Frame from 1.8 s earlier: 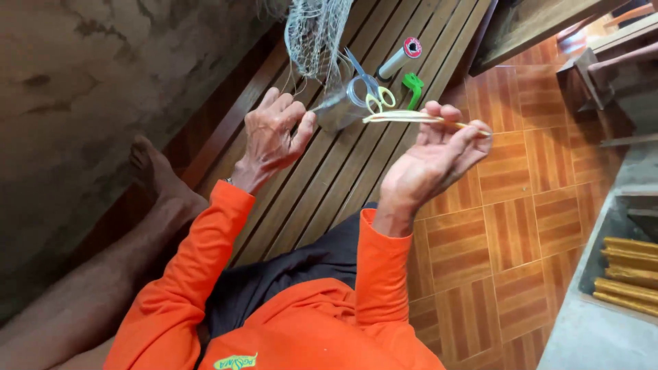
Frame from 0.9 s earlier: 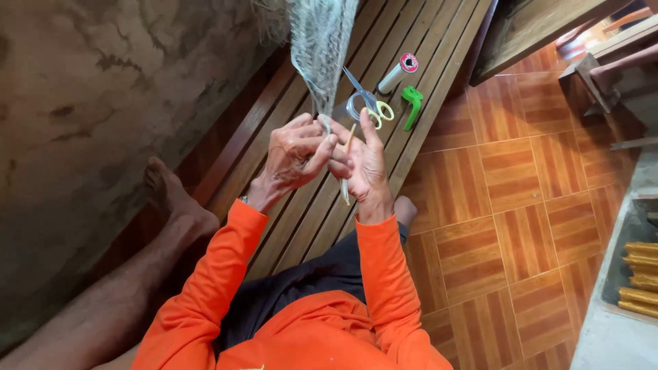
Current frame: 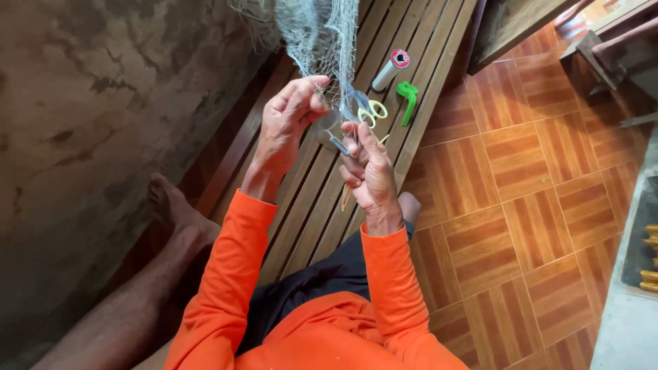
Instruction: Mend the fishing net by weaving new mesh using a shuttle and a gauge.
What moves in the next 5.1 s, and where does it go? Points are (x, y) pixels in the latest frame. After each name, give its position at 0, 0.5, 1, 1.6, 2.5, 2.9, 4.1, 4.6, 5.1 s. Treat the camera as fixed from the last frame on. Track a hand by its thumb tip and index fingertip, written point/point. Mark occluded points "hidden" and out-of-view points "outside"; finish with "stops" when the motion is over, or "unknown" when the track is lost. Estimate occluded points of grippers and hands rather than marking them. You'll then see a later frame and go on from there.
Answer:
pale blue fishing net: (323, 41) (254, 49) (249, 25) (267, 26) (285, 19) (285, 20) (202, 54) (193, 56) (194, 44)
wooden netting shuttle: (360, 170) (323, 165) (353, 120) (371, 126) (378, 104) (378, 102) (388, 117) (358, 121) (286, 110)
left hand: (307, 85)/(322, 76) (226, 112)/(230, 114) (119, 110)/(155, 79) (158, 97)/(190, 78) (226, 102)/(228, 93) (235, 111)/(239, 114) (158, 115)/(183, 122) (151, 114)/(178, 114) (151, 115)/(180, 116)
right hand: (365, 126)/(345, 124) (331, 104)/(309, 122) (353, 61)/(328, 59) (371, 70)/(349, 77) (396, 54)/(387, 55) (392, 48)/(382, 50) (441, 128)/(447, 83) (387, 104)/(361, 74) (283, 115)/(264, 101)

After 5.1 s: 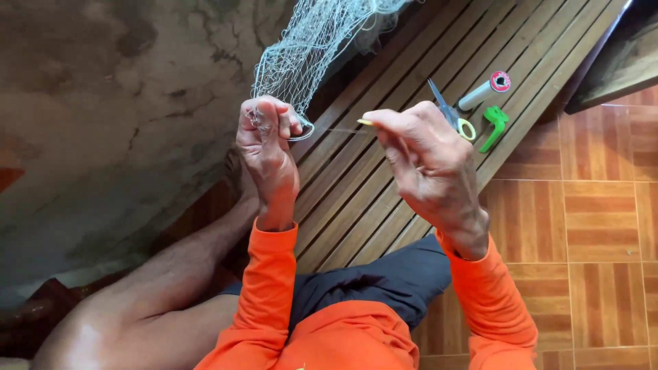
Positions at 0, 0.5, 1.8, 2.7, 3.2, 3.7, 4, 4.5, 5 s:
pale blue fishing net: (314, 49) (317, 53) (316, 57) (313, 59) (315, 61) (319, 59) (329, 55) (341, 50) (347, 57)
wooden netting shuttle: (386, 127) (351, 118) (349, 114) (349, 113) (348, 116) (347, 126) (341, 138) stops
left hand: (261, 106)/(282, 110) (263, 110)/(284, 118) (264, 114)/(287, 120) (263, 114)/(286, 119) (265, 114)/(287, 119) (271, 114)/(292, 122) (280, 116)/(298, 122) (290, 115)/(308, 118) (307, 133)/(321, 116)
right hand: (380, 131)/(368, 116) (361, 118)/(338, 109) (352, 113)/(334, 104) (354, 112)/(335, 102) (349, 117)/(329, 111) (343, 129)/(323, 131) (324, 145)/(325, 135) (326, 162)/(320, 138) (314, 166)/(302, 141)

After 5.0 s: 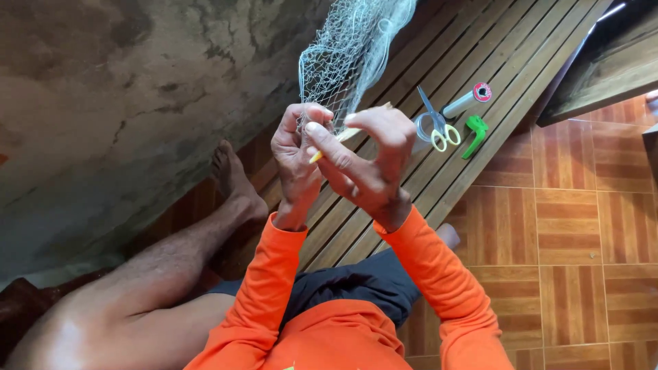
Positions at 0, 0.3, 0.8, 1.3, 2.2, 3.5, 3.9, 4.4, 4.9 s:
pale blue fishing net: (352, 53) (338, 62) (330, 67) (326, 68) (334, 68) (351, 72) (366, 43) (372, 45) (373, 74)
wooden netting shuttle: (347, 134) (341, 132) (301, 212) (315, 197) (357, 193) (354, 142) (357, 91) (341, 90) (325, 186)
left hand: (310, 126)/(322, 111) (309, 110)/(321, 111) (300, 111)/(314, 111) (289, 108)/(305, 110) (297, 105)/(313, 107) (314, 112)/(324, 116) (320, 115)/(321, 118) (324, 122)/(339, 107) (369, 107)/(368, 118)
right hand: (320, 156)/(309, 131) (329, 159)/(327, 137) (288, 263)/(272, 244) (313, 225)/(294, 203) (353, 200)/(334, 186) (358, 155)/(353, 141) (347, 96)/(347, 104) (330, 99)/(337, 100) (326, 195)/(330, 191)

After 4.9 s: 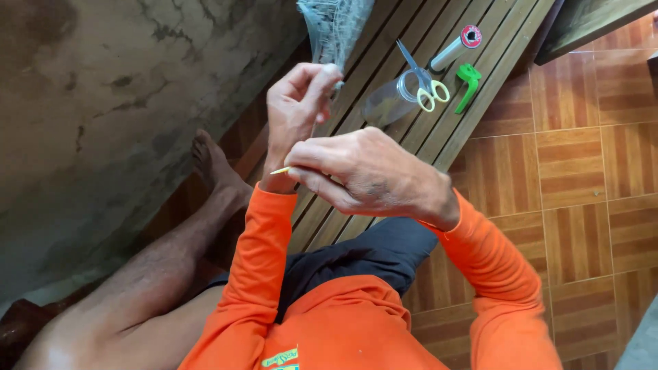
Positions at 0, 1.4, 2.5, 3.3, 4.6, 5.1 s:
pale blue fishing net: (333, 29) outside (318, 11) (333, 18) (302, 32) (292, 36)
wooden netting shuttle: (293, 169) (358, 123) (351, 110) (394, 116) (376, 113) (384, 134)
left hand: (335, 70)/(336, 83) (253, 34)/(247, 36) (277, 67)/(301, 72) (325, 95)/(324, 73) (303, 99)/(304, 93) (303, 98)/(304, 92)
right hand: (295, 179)/(299, 173) (350, 81)/(347, 92) (349, 65)/(324, 58) (384, 73)/(370, 71) (341, 107)/(328, 105) (348, 126)/(344, 132)

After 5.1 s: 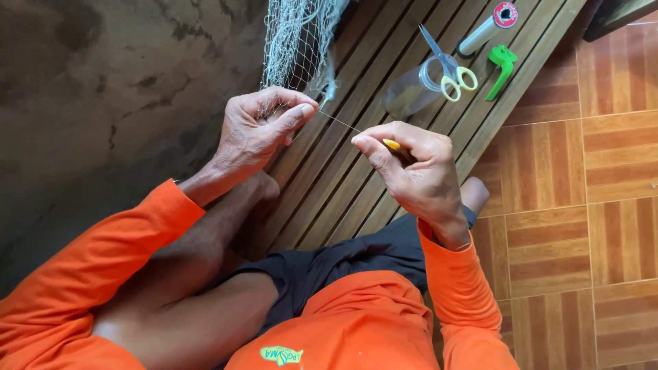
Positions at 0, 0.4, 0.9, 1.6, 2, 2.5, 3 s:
pale blue fishing net: (300, 46) (288, 47) (279, 45) (264, 63) (255, 62) (264, 56) (269, 46)
wooden netting shuttle: (396, 147) (385, 162) (302, 191) (258, 179) (298, 63) (311, 113) (307, 89)
left hand: (313, 109)/(314, 102) (309, 111)/(309, 103) (301, 109)/(299, 104) (293, 109)/(289, 100) (281, 104)/(278, 108) stops
right hand: (358, 139)/(354, 145) (352, 150)/(345, 157) (287, 180)/(295, 180) (247, 167)/(268, 169) (296, 78)/(292, 50) (325, 114)/(307, 106) (302, 90)/(300, 90)

